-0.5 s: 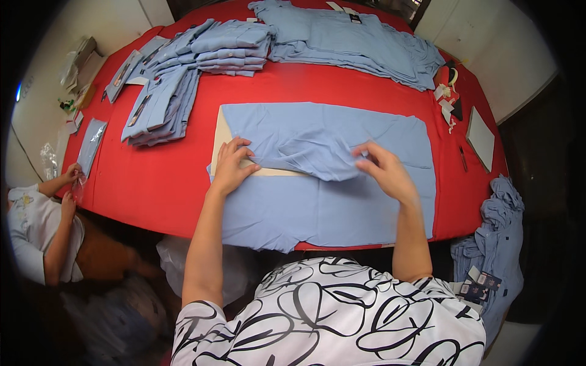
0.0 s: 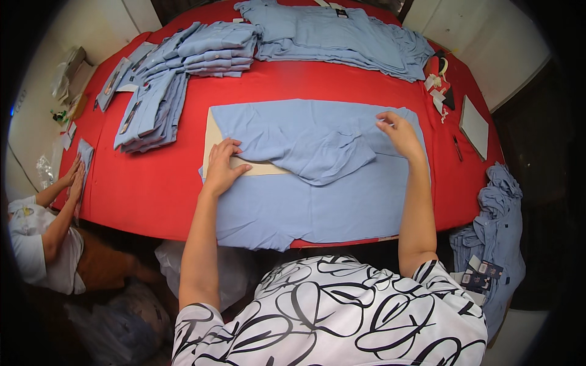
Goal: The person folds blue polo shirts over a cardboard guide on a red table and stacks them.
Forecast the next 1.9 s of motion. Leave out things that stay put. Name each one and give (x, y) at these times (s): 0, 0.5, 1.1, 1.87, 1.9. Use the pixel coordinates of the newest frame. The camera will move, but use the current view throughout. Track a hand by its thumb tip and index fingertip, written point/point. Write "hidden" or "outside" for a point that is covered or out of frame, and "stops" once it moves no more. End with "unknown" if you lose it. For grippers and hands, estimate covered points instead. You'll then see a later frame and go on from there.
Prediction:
light blue polo shirt: (316, 167) (317, 166) (314, 165) (317, 142) (317, 142)
left hand: (248, 168)/(238, 156) (247, 167)/(239, 150) (222, 135)/(236, 149) (237, 140)/(225, 133) (236, 140)/(224, 133)
right hand: (373, 128)/(374, 122) (362, 123)/(364, 113) (259, 198)/(257, 196) (426, 197)/(425, 190) (432, 190)/(430, 184)

